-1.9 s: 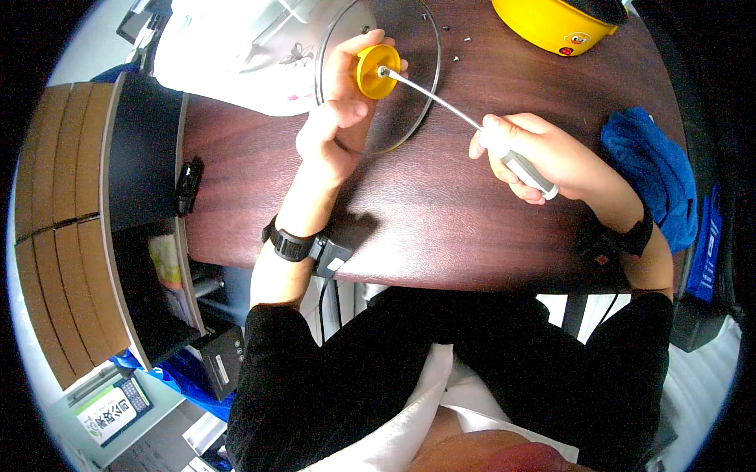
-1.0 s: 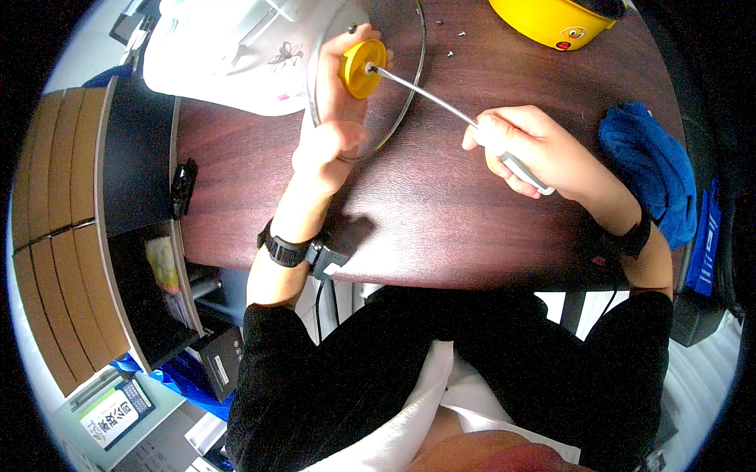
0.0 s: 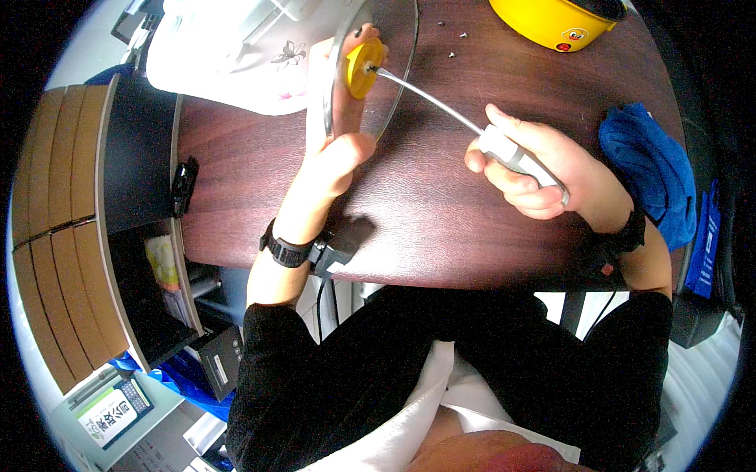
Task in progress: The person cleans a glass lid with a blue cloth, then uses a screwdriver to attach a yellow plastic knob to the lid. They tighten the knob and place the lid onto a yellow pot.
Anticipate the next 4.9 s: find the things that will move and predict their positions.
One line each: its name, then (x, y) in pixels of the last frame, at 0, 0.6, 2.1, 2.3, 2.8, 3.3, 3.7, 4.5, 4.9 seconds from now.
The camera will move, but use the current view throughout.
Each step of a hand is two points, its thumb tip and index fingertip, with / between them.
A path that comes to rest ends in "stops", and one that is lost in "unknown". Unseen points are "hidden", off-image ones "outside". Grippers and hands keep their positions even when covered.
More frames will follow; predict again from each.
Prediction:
glass lid with yellow knob: (366, 68) (374, 71) (381, 75) (385, 74) (373, 70) (373, 71) (377, 70) (397, 83) (389, 81)
screwdriver with gray and white handle: (484, 136) (492, 123) (484, 116) (481, 122) (484, 123) (478, 138) (490, 120) (520, 106) (504, 113)
left hand: (368, 138)/(362, 26) (345, 136)/(371, 28) (379, 141)/(378, 33) (383, 143)/(380, 32) (358, 125)/(367, 28) (346, 99)/(365, 35) (341, 115)/(373, 29) (361, 124)/(405, 40) (368, 127)/(394, 43)
right hand: (485, 105)/(473, 169) (484, 127)/(512, 138) (479, 123)/(507, 140) (475, 125)/(507, 162) (476, 143)/(484, 135) (471, 153)/(467, 162) (488, 141)/(494, 124) (513, 125)/(540, 109) (495, 130)/(523, 122)

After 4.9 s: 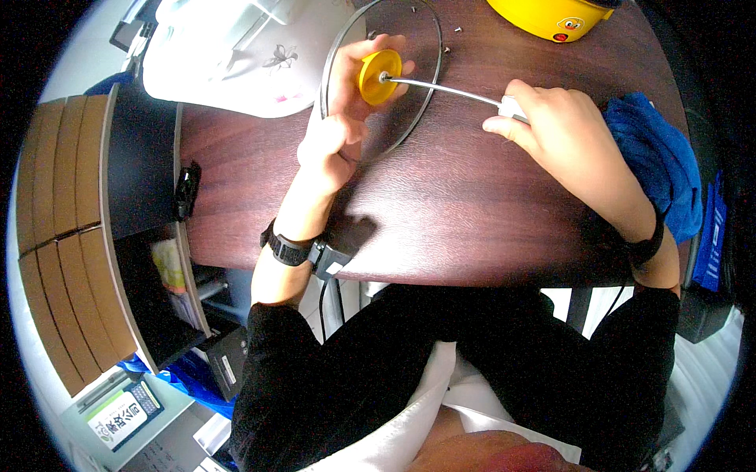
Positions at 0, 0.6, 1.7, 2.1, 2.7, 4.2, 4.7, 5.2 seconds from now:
glass lid with yellow knob: (380, 78) (375, 78) (372, 76) (375, 72) (411, 88) outside outside outside
screwdriver with gray and white handle: (501, 106) (492, 112) (481, 122) (489, 109) (569, 52) (549, 85) stops
left hand: (360, 125)/(385, 40) (349, 113)/(379, 39) (351, 115)/(374, 39) (343, 98)/(379, 33) (386, 144)/(415, 66) (582, 19)/outside outside (397, 22)/(398, 17)
right hand: (492, 123)/(521, 115) (478, 128)/(509, 127) (471, 118)/(489, 157) (481, 111)/(504, 143) (560, 57)/(572, 86) (550, 78)/(544, 103) stops

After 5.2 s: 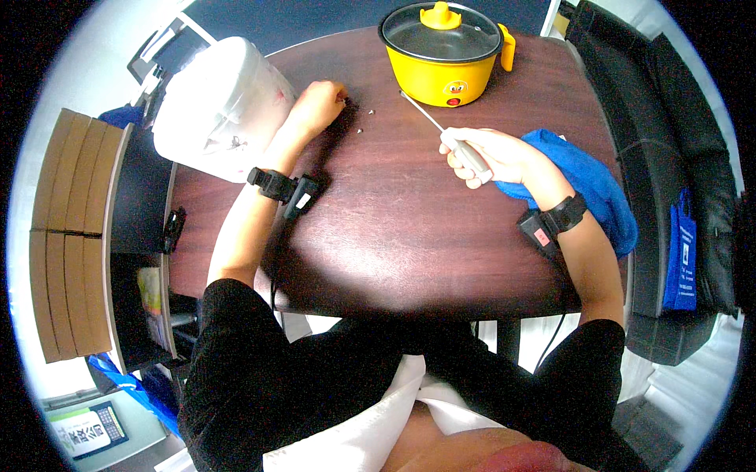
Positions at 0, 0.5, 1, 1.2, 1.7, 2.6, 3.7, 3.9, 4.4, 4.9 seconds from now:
white rice cooker with hinged lid: (222, 109) (222, 109) (222, 109) (222, 109) (222, 109) (222, 109) (222, 109) (222, 109) (222, 109) (238, 113)
left hand: (339, 99)/(342, 95) (355, 105)/(355, 97) (356, 111)/(358, 103) (354, 109)/(354, 103) (355, 122)/(358, 108) (370, 111)/(370, 102) (386, 86)/(381, 80) (390, 66)/(384, 64) (371, 78)/(372, 72) (235, 119)/(187, 81)

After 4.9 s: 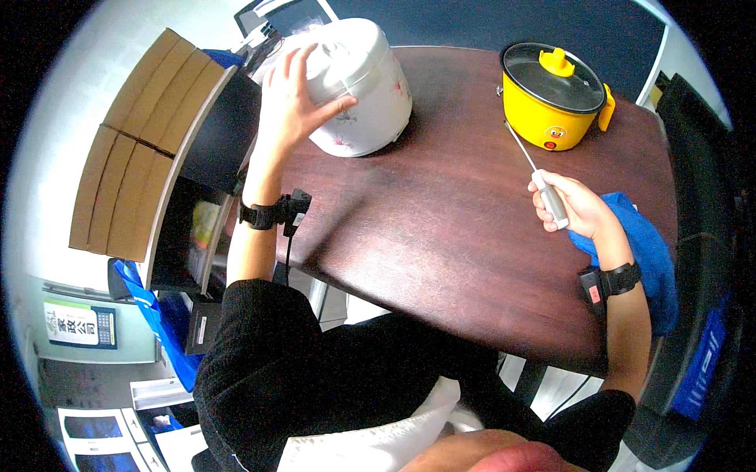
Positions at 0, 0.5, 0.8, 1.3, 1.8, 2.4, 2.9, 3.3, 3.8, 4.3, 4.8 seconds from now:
white rice cooker with hinged lid: (352, 90) (349, 90) (346, 89) (357, 98) (355, 95) (356, 96) (355, 101) (366, 103) (369, 101) (368, 100) (366, 110)
left hand: (352, 93)/(317, 43) (316, 94)/(294, 58) (312, 93)/(289, 61) (305, 82)/(303, 66) (301, 71)/(305, 66) (359, 34)/(339, 56) (315, 4)/(323, 16) (188, 41)/(216, 27) (181, 102)/(210, 70) (219, 83)/(217, 75) (234, 89)/(210, 76)

